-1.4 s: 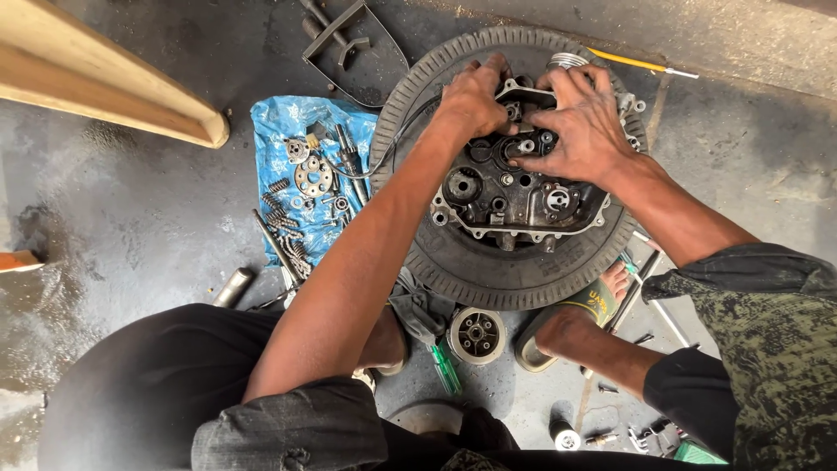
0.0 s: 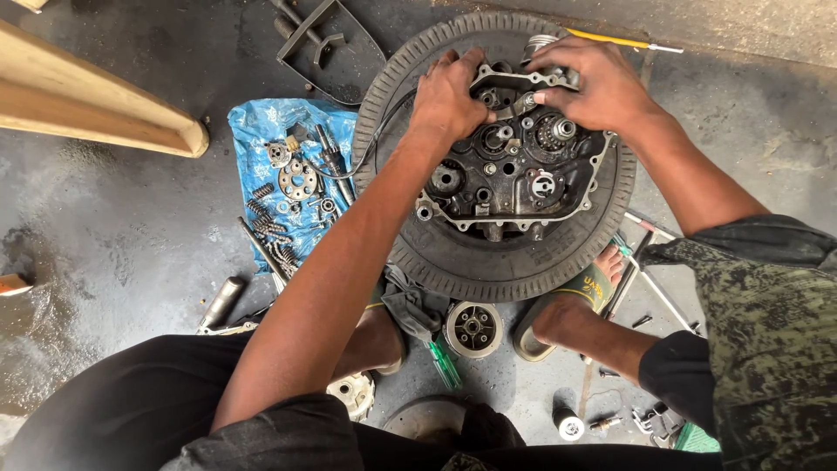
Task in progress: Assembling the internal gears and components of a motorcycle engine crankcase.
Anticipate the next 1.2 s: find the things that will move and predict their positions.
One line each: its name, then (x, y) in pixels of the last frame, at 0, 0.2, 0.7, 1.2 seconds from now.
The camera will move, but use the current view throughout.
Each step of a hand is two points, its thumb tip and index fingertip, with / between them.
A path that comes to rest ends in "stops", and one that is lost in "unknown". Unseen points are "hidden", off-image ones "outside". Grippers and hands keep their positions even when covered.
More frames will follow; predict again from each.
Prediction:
right hand: (535, 102)/(531, 66) (537, 104)/(537, 77) (554, 99)/(540, 78) (554, 97)/(543, 75)

